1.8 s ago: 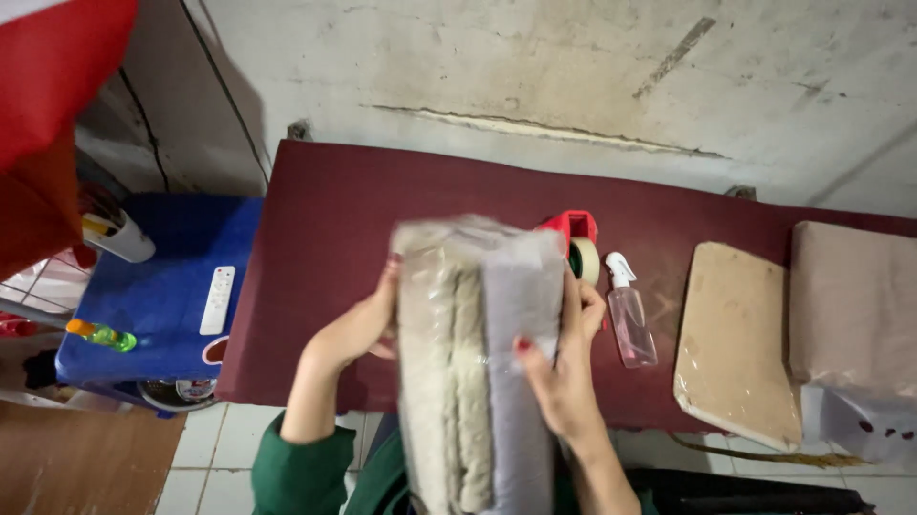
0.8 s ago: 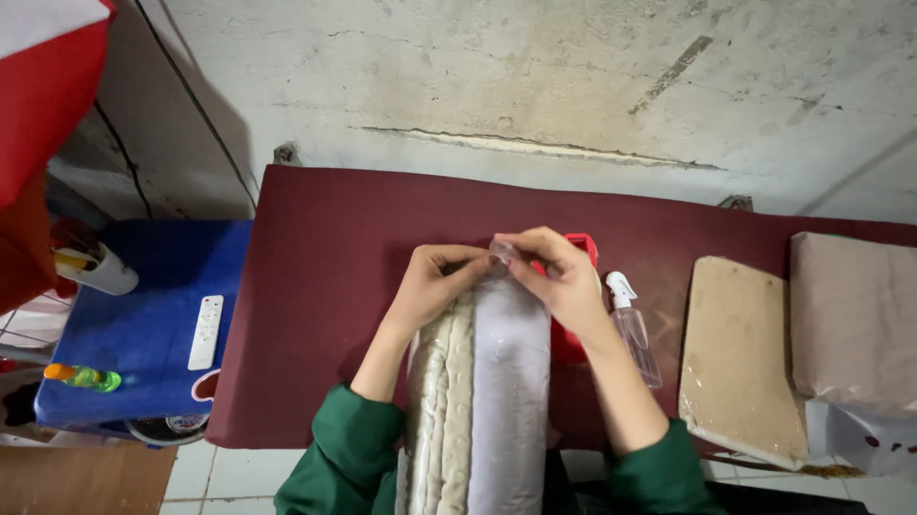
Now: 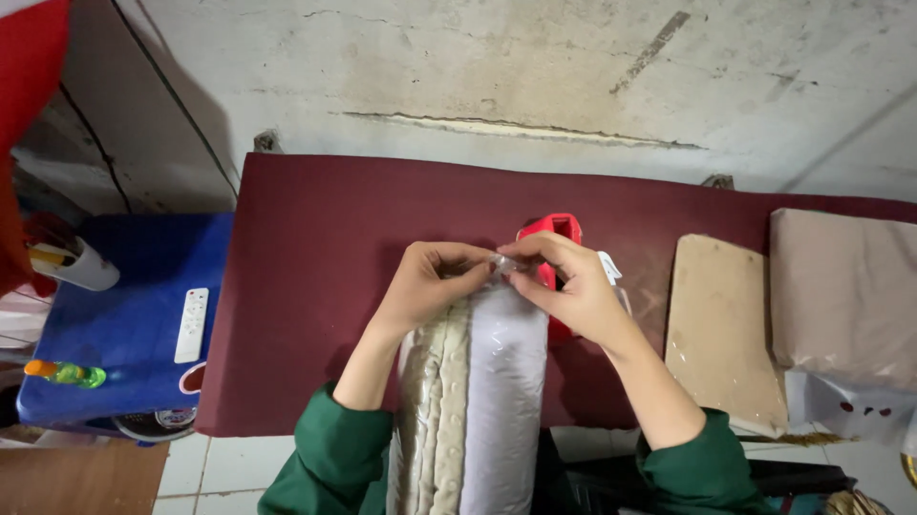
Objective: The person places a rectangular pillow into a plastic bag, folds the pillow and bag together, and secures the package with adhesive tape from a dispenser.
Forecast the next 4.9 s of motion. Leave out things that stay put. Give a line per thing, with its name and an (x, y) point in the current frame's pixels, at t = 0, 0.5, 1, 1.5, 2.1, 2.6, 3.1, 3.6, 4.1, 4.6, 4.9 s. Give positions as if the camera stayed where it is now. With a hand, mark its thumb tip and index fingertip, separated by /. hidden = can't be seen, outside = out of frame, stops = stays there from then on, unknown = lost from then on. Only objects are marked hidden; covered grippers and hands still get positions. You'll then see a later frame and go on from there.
cream and lavender pillow in clear plastic bag: (470, 389) (478, 413) (506, 391) (507, 315) (504, 311) (508, 305) (501, 297) (512, 311) (526, 333) (524, 338) (523, 326)
left hand: (485, 269)/(497, 260) (493, 296)/(490, 225) (525, 246)/(482, 128) (533, 254)/(522, 169) (525, 281)/(508, 171) (509, 321)/(521, 275) (487, 306)/(491, 321) (468, 388)/(487, 395) (494, 478)/(502, 458) (507, 480)/(531, 460) (517, 451)/(528, 440)
right hand: (517, 283)/(505, 256) (529, 309)/(521, 290) (563, 256)/(569, 240) (555, 260)/(571, 244) (563, 294)/(561, 285) (559, 318)/(575, 307) (556, 326)/(553, 315) (551, 400)/(560, 404) (568, 468)/(580, 466) (552, 467)/(563, 453) (557, 438)/(564, 438)

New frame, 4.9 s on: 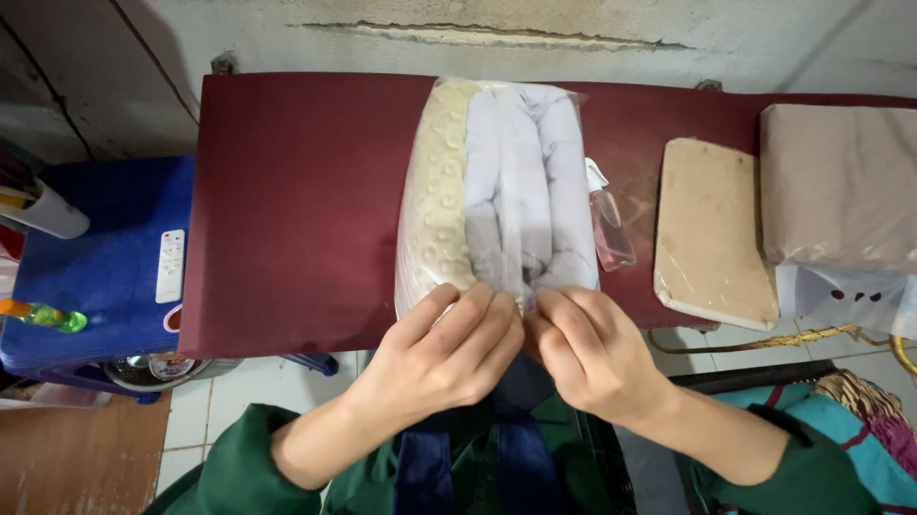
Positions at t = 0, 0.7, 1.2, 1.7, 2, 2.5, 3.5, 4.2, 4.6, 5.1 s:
cream and lavender pillow in clear plastic bag: (496, 200) (498, 194) (495, 211) (503, 219) (468, 221) (463, 226) (474, 213) (491, 211) (487, 212) (466, 194)
left hand: (496, 322)/(506, 310) (477, 324)/(497, 307) (527, 401)/(534, 375) (561, 413)/(531, 336) (506, 396)/(495, 345) (472, 372)/(488, 351) (500, 355)/(514, 330) (541, 368)/(516, 337) (517, 375)/(507, 363) (496, 341)/(506, 311)
right hand: (538, 314)/(542, 310) (558, 319)/(562, 310) (547, 328)/(554, 329) (573, 343)/(584, 343) (602, 243)/(616, 217) (566, 262)/(570, 246) (564, 313)/(561, 302) (549, 344)/(639, 282) (538, 351)/(618, 266) (467, 353)/(492, 310)

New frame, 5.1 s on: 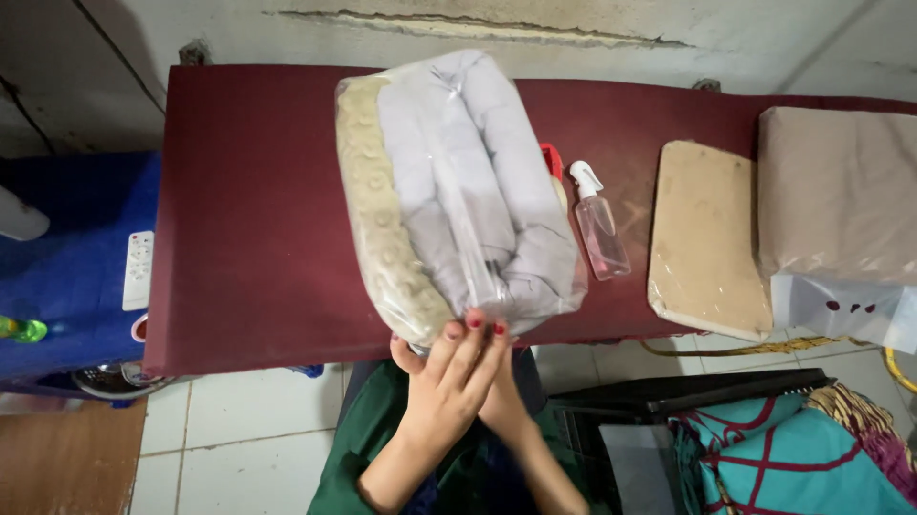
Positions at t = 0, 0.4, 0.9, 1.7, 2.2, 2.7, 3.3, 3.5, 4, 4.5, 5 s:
cream and lavender pillow in clear plastic bag: (456, 200) (450, 181) (437, 184) (457, 180) (454, 178) (450, 171) (453, 180) (455, 183) (448, 180) (446, 183) (437, 175)
left hand: (485, 356)/(496, 326) (474, 342)/(487, 327) (468, 313)/(380, 276) (395, 271)/(409, 248) (411, 280)/(399, 265) (391, 277)/(397, 274) (396, 284)/(406, 283) (399, 285)/(408, 282) (395, 287)/(414, 273) (450, 327)/(379, 238) (472, 290)/(388, 246)
right hand: (454, 365)/(481, 321) (482, 320)/(493, 292) (515, 293)/(558, 204) (599, 248)/(596, 235) (573, 259)/(569, 253) (570, 299)/(565, 302) (557, 298)/(547, 301) (552, 299)/(544, 301) (561, 321)/(557, 301) (512, 316)/(537, 222) (588, 267)/(626, 214)

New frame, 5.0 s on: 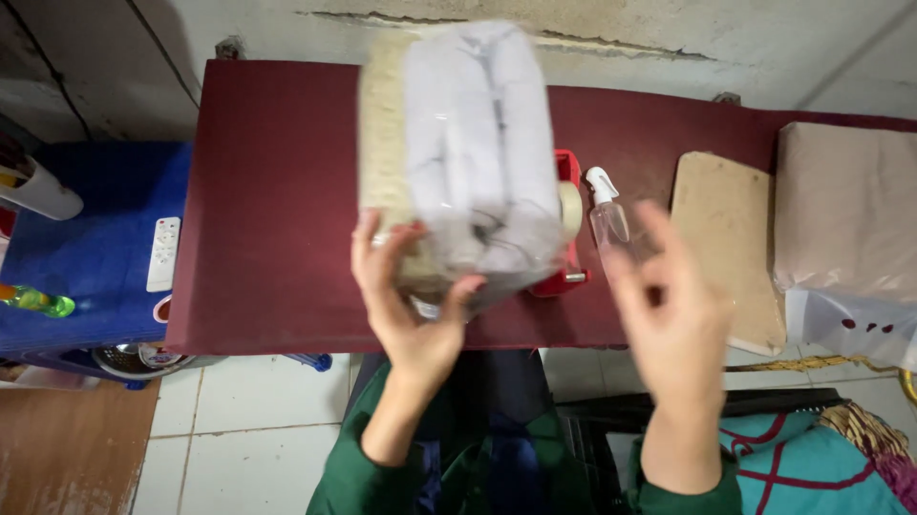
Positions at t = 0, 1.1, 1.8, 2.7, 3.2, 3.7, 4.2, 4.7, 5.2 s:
cream and lavender pillow in clear plastic bag: (458, 169) (465, 177) (474, 175) (476, 182) (469, 185) (477, 181) (446, 190) (484, 318) (508, 282)
left hand: (488, 280)/(410, 234) (426, 287)/(402, 246) (421, 292)/(407, 252) (396, 311)/(396, 246) (419, 331)/(403, 248) (442, 287)/(441, 260) (299, 260)/(300, 212) (307, 258)/(362, 242) (435, 371)/(383, 201)
right hand: (600, 262)/(639, 211) (591, 264)/(580, 259) (574, 295)/(566, 301) (527, 371)/(581, 255) (459, 325)/(461, 225) (461, 299)/(481, 202) (624, 216)/(624, 185) (579, 259)/(544, 231) (616, 276)/(550, 248)

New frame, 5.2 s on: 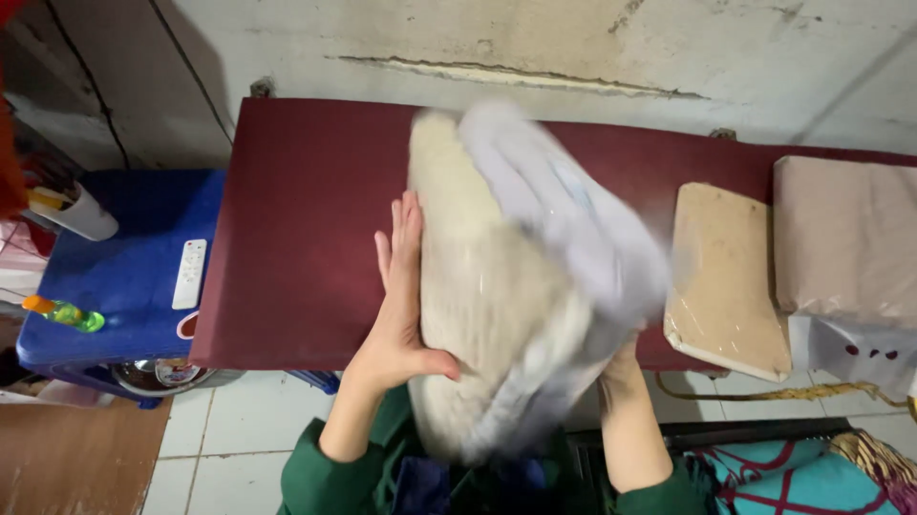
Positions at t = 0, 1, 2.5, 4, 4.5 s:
cream and lavender pillow in clear plastic bag: (523, 279) (490, 236) (500, 223) (512, 227) (508, 221)
left hand: (455, 360)/(409, 209) (517, 383)/(543, 374) (513, 367)/(512, 348) (483, 379)/(509, 374) (490, 376)/(515, 354)
right hand: (620, 285)/(557, 259) (545, 275)/(508, 198) (557, 371)/(544, 347) (553, 386)/(565, 380) (542, 383)/(554, 366)

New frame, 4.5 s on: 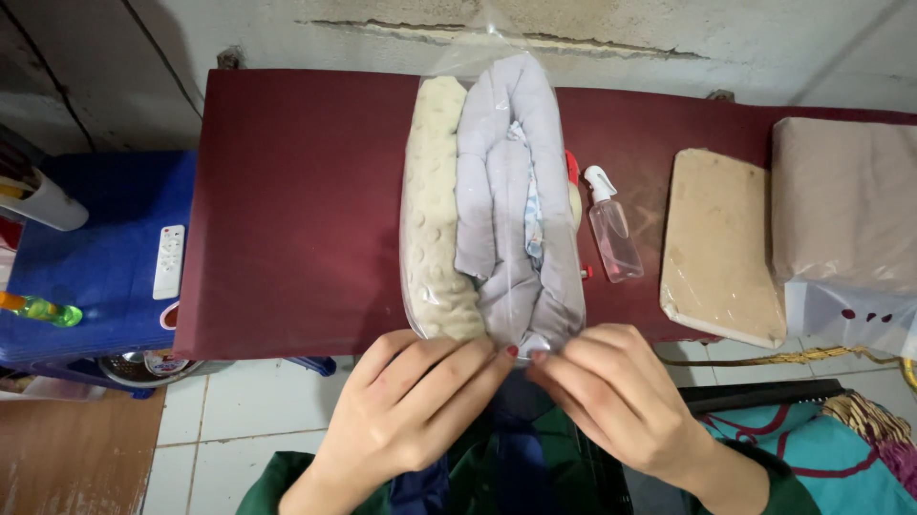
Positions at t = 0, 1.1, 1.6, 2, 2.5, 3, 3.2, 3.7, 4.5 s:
left hand: (480, 377)/(506, 354) (474, 385)/(503, 371) (485, 369)/(506, 335) (496, 349)/(508, 326) (480, 356)/(493, 335) (467, 378)/(487, 359) (495, 403)/(495, 367) (568, 429)/(521, 344) (572, 429)/(545, 350)
right hand: (536, 379)/(548, 363) (556, 356)/(568, 358) (546, 348)/(547, 327) (543, 340)/(542, 314) (545, 334)/(553, 329) (549, 340)/(559, 337) (548, 340)/(557, 342) (574, 350)/(587, 343) (583, 268)/(579, 264)

